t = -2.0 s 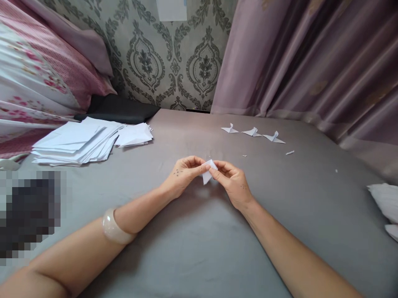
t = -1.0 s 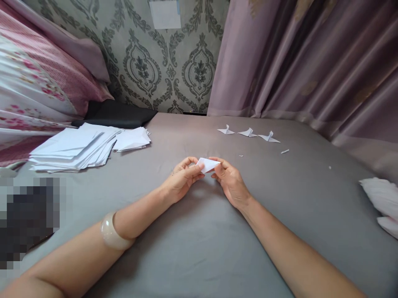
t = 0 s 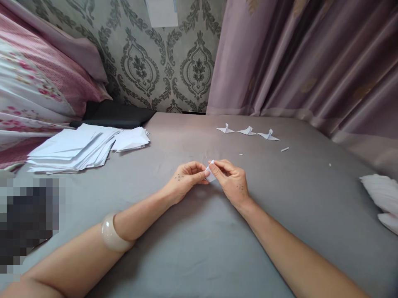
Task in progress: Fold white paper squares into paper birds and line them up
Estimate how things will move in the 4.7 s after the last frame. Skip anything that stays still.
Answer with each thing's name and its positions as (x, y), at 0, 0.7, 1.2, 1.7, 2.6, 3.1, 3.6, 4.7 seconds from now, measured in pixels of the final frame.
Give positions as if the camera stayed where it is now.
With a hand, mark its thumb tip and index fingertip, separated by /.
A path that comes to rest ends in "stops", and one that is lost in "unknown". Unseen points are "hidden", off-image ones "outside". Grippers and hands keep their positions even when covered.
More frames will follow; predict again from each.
folded white paper: (211, 171) (206, 175) (201, 174) (202, 175) (207, 179) (205, 185) (206, 180) (207, 180)
left hand: (212, 173)/(208, 173) (208, 167)/(206, 171) (206, 163)/(202, 170) (204, 164)/(203, 172) (198, 178)/(203, 180) (195, 184)/(203, 183) (202, 176)/(202, 180) (203, 178)/(199, 180)
right hand: (211, 166)/(208, 165) (217, 158)/(207, 165) (204, 171)/(205, 175) (205, 170)/(207, 172) (212, 179)/(207, 179) (212, 184)/(208, 185) (211, 180)/(211, 183) (210, 178)/(214, 183)

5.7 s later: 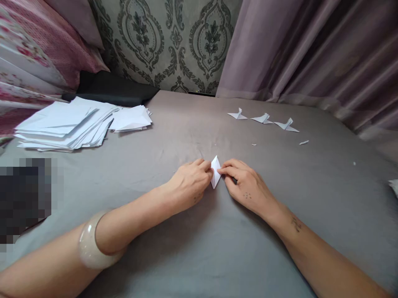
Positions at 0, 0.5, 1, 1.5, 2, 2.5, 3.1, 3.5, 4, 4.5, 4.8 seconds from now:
left hand: (201, 182)/(208, 179) (201, 181)/(206, 180) (206, 172)/(208, 177) (209, 165)/(205, 172) (219, 167)/(212, 166) (224, 165)/(217, 151) (212, 164)/(216, 166) (203, 178)/(213, 176) (209, 171)/(208, 174) stops
right hand: (228, 175)/(216, 174) (228, 174)/(220, 176) (232, 174)/(223, 178) (231, 172)/(222, 175) (226, 164)/(224, 156) (224, 163)/(223, 167) (226, 165)/(222, 164) (229, 179)/(217, 176) (221, 174)/(220, 178) (220, 171)/(222, 176) (220, 171)/(223, 178)

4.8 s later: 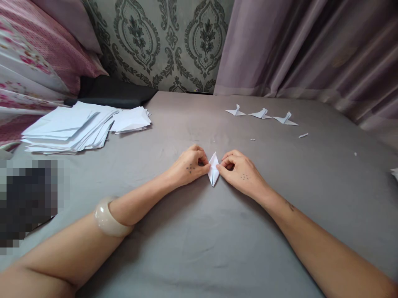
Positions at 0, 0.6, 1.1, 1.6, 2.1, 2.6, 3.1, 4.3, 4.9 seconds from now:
folded white paper: (213, 169) (213, 170) (213, 171) (214, 170) (213, 170) (216, 169) (220, 147) (217, 154) (217, 155)
left hand: (210, 167)/(207, 169) (212, 166)/(214, 170) (199, 175)/(209, 177) (194, 170)/(213, 176) (199, 166)/(208, 173) (214, 168)/(207, 168) (215, 157)/(210, 155) (216, 155)/(214, 154) (219, 159)/(214, 155)
right hand: (220, 167)/(223, 173) (219, 166)/(213, 165) (226, 173)/(214, 174) (232, 172)/(215, 175) (231, 168)/(219, 173) (231, 166)/(222, 165) (230, 159)/(229, 156) (223, 158)/(219, 153) (222, 160)/(227, 159)

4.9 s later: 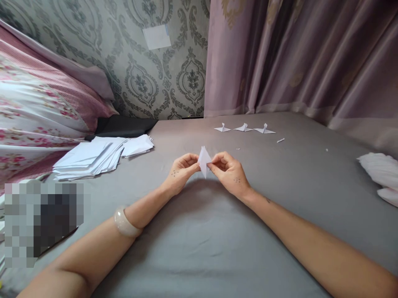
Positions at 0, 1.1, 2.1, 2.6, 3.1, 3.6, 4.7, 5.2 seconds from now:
folded white paper: (204, 161) (205, 162) (205, 163) (207, 168) (206, 170) (207, 170) (208, 175) (202, 166)
left hand: (205, 164)/(203, 162) (206, 165)/(202, 164) (206, 165)/(205, 159) (209, 169)/(210, 167) (210, 170)/(210, 169) (210, 169)/(210, 167) (210, 169)/(212, 172) (203, 161)/(204, 163)
right hand: (208, 165)/(212, 164) (206, 165)/(205, 168) (206, 164)/(212, 156) (206, 163)/(208, 163) (206, 165)/(208, 165) (207, 162)/(207, 161) (209, 161)/(211, 166) (204, 164)/(205, 167)

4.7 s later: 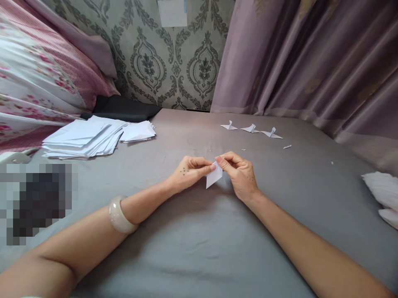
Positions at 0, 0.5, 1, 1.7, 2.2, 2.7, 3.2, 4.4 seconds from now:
folded white paper: (214, 174) (208, 163) (210, 161) (208, 161) (211, 163) (210, 171) stops
left hand: (217, 168)/(218, 171) (209, 157)/(210, 160) (211, 161)/(209, 163) (211, 161)/(210, 163) (212, 164)/(208, 166) (206, 171)/(204, 174) (208, 173)/(211, 176) (201, 174)/(207, 174)
right hand: (217, 159)/(218, 164) (211, 161)/(211, 164) (211, 162)/(212, 169) (206, 168)/(208, 175) (213, 161)/(215, 169) (215, 174)/(220, 182) (215, 174)/(211, 175) (217, 174)/(214, 179)

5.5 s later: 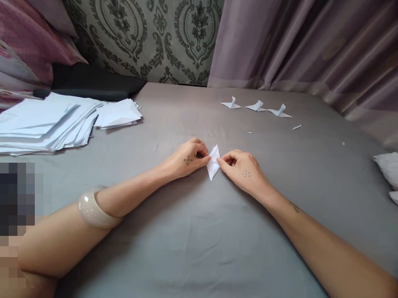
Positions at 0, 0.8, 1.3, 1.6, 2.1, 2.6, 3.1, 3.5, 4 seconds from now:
folded white paper: (213, 162) (213, 164) (213, 164) (215, 162) (215, 160) (212, 159) (219, 159) (220, 170) (219, 169)
left hand: (209, 158)/(207, 163) (204, 165)/(211, 167) (197, 166)/(208, 168) (215, 166)/(215, 163) (214, 169)/(209, 167) (219, 166)/(214, 161) (222, 153)/(213, 156) (215, 166)/(213, 172) (209, 169)/(218, 167)
right hand: (220, 160)/(221, 167) (222, 165)/(211, 162) (230, 169)/(217, 166) (231, 168)/(219, 167) (236, 167)/(223, 166) (231, 172)/(213, 160) (224, 160)/(233, 154) (226, 165)/(229, 161) (228, 168)/(222, 169)

